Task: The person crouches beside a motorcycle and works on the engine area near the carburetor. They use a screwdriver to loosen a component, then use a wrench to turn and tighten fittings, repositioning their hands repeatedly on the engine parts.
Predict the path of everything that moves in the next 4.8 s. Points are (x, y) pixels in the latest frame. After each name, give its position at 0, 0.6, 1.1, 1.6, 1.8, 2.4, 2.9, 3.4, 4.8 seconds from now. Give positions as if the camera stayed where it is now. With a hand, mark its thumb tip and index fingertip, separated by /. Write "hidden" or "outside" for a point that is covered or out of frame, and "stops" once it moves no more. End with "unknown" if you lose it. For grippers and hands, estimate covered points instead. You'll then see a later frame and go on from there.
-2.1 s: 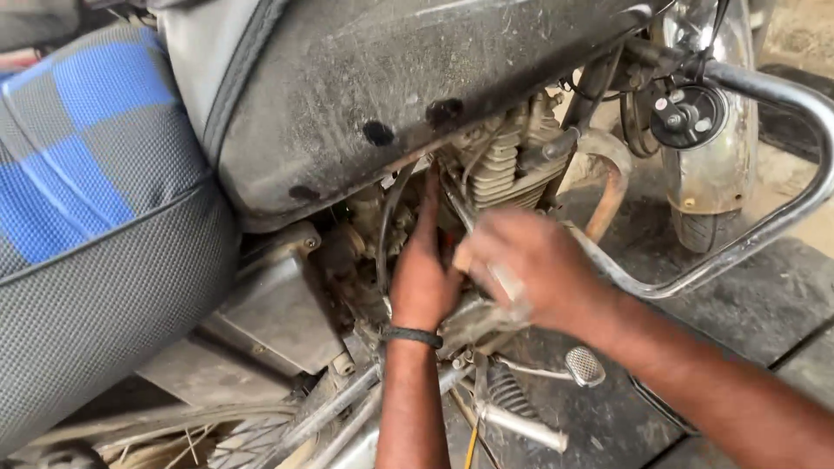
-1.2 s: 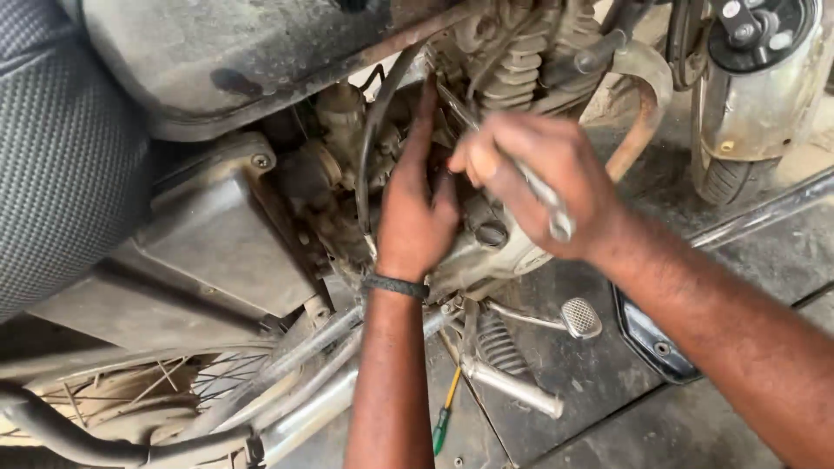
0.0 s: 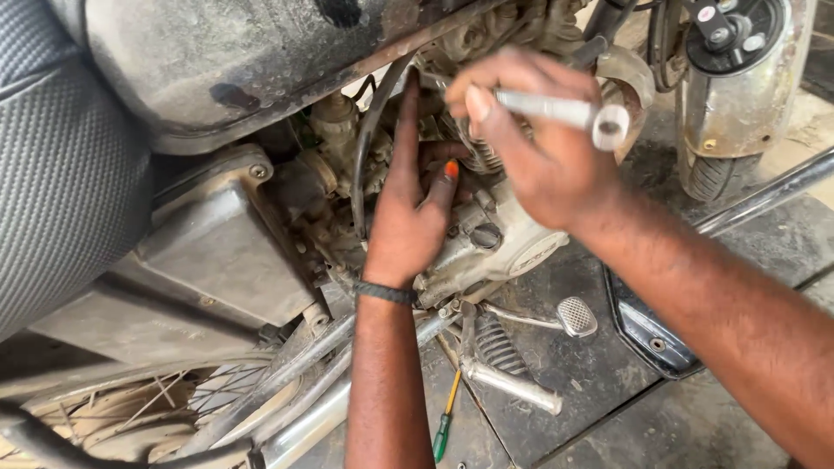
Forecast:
silver ring wrench: (515, 102) (466, 183) (450, 183) (494, 81) (488, 137) (488, 162) (481, 187) (481, 174) (455, 239)
left hand: (453, 176)/(414, 87) (438, 181)/(416, 86) (441, 176)/(429, 94) (456, 165)/(423, 94) (449, 166)/(410, 87) (469, 175)/(405, 101) (454, 183)/(416, 98) (432, 167)/(418, 115) (450, 188)/(475, 202)
right hand: (476, 97)/(465, 104) (460, 187)/(452, 166) (457, 188)/(448, 148) (473, 85)/(465, 104) (467, 138)/(473, 141) (463, 163)/(477, 173) (491, 196)/(455, 169) (490, 200)/(464, 180) (437, 100)/(435, 76)

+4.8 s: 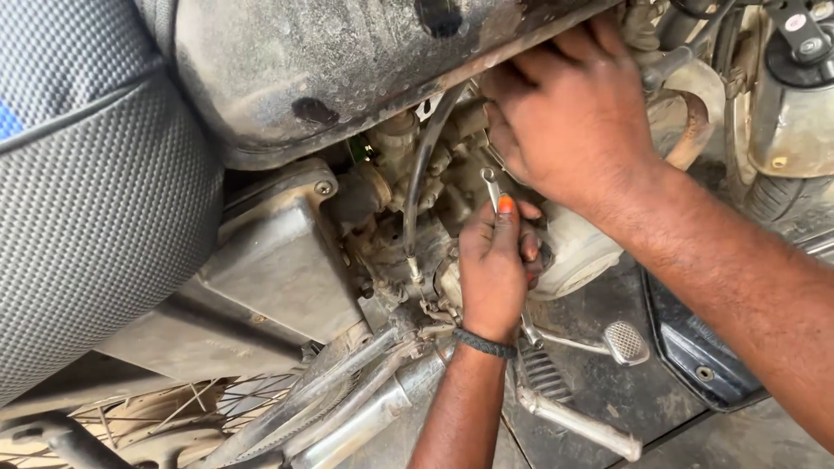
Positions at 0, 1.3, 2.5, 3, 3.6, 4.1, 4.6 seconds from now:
silver ring wrench: (509, 254) (512, 256) (537, 221) (525, 192) (523, 212) (501, 192) (502, 187)
left hand: (507, 201)/(533, 216) (500, 196)/(534, 214) (499, 157)/(527, 151) (532, 163)/(487, 80) (535, 135)/(492, 85) (536, 147)/(482, 89) (520, 146)/(499, 85)
right hand: (504, 110)/(504, 85) (509, 107)/(519, 89) (578, 238)/(576, 229) (543, 239)/(541, 219) (544, 257)/(522, 196) (525, 255)/(511, 197) (512, 268)/(510, 221)

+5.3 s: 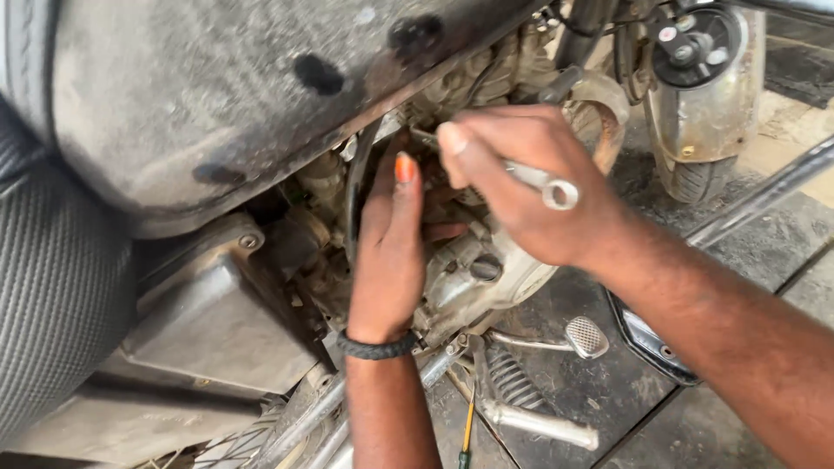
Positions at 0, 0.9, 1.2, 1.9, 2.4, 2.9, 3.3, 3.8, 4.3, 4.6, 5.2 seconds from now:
silver ring wrench: (485, 162) (447, 220) (468, 154) (448, 231) (440, 239) (494, 181) (508, 215) (455, 230) (500, 152) (450, 214) (493, 208)
left hand: (402, 162)/(421, 143) (403, 156)/(421, 147) (381, 161)/(441, 153) (398, 156)/(426, 136) (426, 163)/(419, 131) (402, 161)/(446, 149) (419, 169)/(441, 153) (430, 167)/(436, 167) (377, 166)/(422, 145) (423, 172)/(430, 152) (393, 167)/(433, 159)
right hand: (454, 145)/(470, 188) (453, 258)/(459, 230) (434, 144)/(446, 166) (462, 279)/(460, 253) (467, 269)/(456, 250) (477, 156)/(474, 196) (478, 210)/(472, 202) (476, 257)/(466, 229) (466, 152)/(470, 169) (486, 264)/(465, 221) (462, 211)/(468, 199)

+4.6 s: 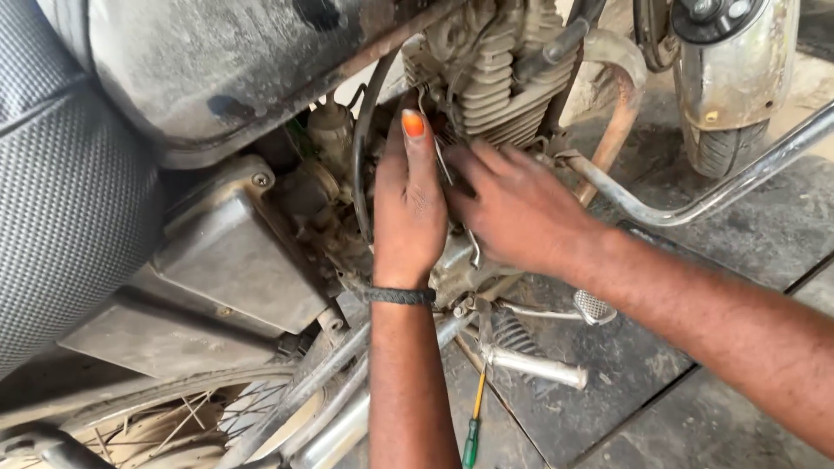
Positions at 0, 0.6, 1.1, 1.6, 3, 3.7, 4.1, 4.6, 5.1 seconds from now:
silver ring wrench: (450, 180) (481, 161) (457, 198) (452, 198) (460, 194) (447, 191) (465, 186) (500, 78) (459, 194)
left hand: (414, 121)/(429, 116) (387, 116)/(431, 122) (391, 123)/(426, 126) (410, 124)/(406, 106) (422, 124)/(420, 114) (429, 118)/(410, 97) (456, 95)/(444, 92) (409, 107)/(413, 96) (434, 118)/(419, 105)
right hand: (483, 228)/(463, 186) (452, 163)/(458, 153) (456, 210)/(452, 181) (461, 207)/(449, 179) (471, 232)/(458, 193) (448, 196)/(440, 147) (487, 199)/(472, 168) (489, 90)/(470, 107) (474, 231)/(471, 193)

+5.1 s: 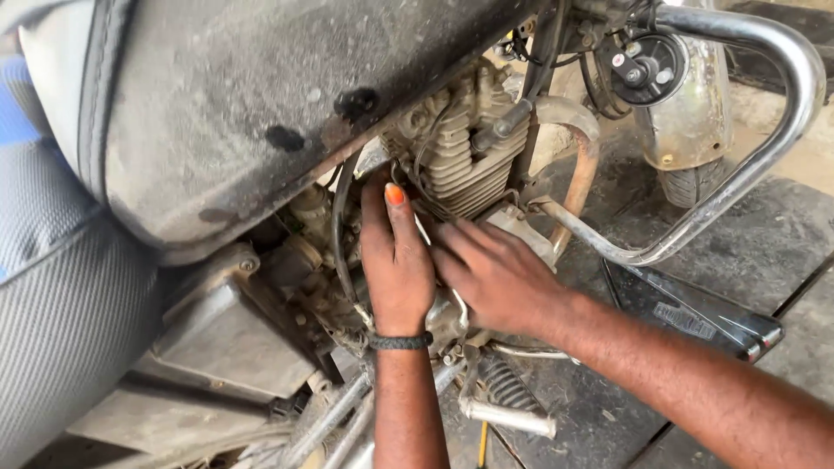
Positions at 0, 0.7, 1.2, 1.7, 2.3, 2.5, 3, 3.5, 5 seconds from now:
silver ring wrench: (431, 245) (445, 185) (443, 213) (426, 179) (457, 174) (452, 125) (465, 198) (430, 223) (438, 197)
left hand: (396, 190)/(385, 172) (426, 200)/(372, 166) (432, 185)/(379, 147) (421, 165)/(361, 128) (389, 152)/(374, 110) (392, 157)/(399, 135) (391, 167)/(385, 140) (394, 150)/(380, 121) (412, 150)/(396, 135)
right hand: (449, 276)/(441, 244) (435, 177)/(432, 179) (441, 224)/(438, 217) (438, 197)/(411, 171) (442, 174)/(415, 128) (438, 109)/(423, 109) (454, 205)/(436, 174) (455, 216)/(430, 194) (454, 223)/(429, 171)

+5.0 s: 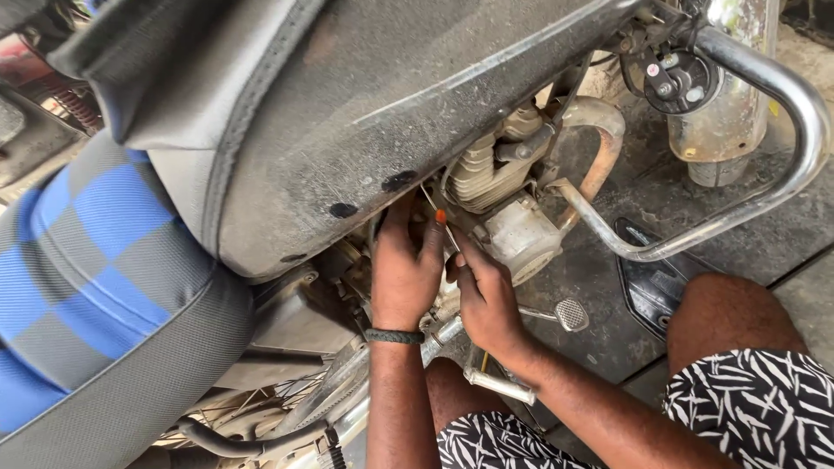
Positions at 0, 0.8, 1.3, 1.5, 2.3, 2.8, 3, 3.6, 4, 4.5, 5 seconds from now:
silver ring wrench: (455, 244) (467, 246) (467, 254) (471, 263) (448, 243) (472, 250) (465, 245) (469, 249) (458, 238) (466, 247) (458, 243)
left hand: (439, 219)/(429, 198) (414, 197)/(438, 221) (413, 200)/(427, 209) (412, 205)/(423, 203) (456, 215)/(433, 180) (427, 225)/(428, 183) (432, 227)/(432, 180) (421, 233)/(427, 190) (425, 229)/(420, 185) (424, 230)/(421, 194) (426, 222)/(424, 199)
right hand: (464, 265)/(451, 221) (464, 247)/(439, 238) (458, 242)/(434, 236) (457, 245)/(439, 246) (457, 260)/(443, 253) (462, 249)/(450, 217) (462, 260)/(440, 216) (456, 240)/(439, 242) (463, 253)/(441, 205) (456, 249)/(441, 235) (447, 251)/(427, 212)

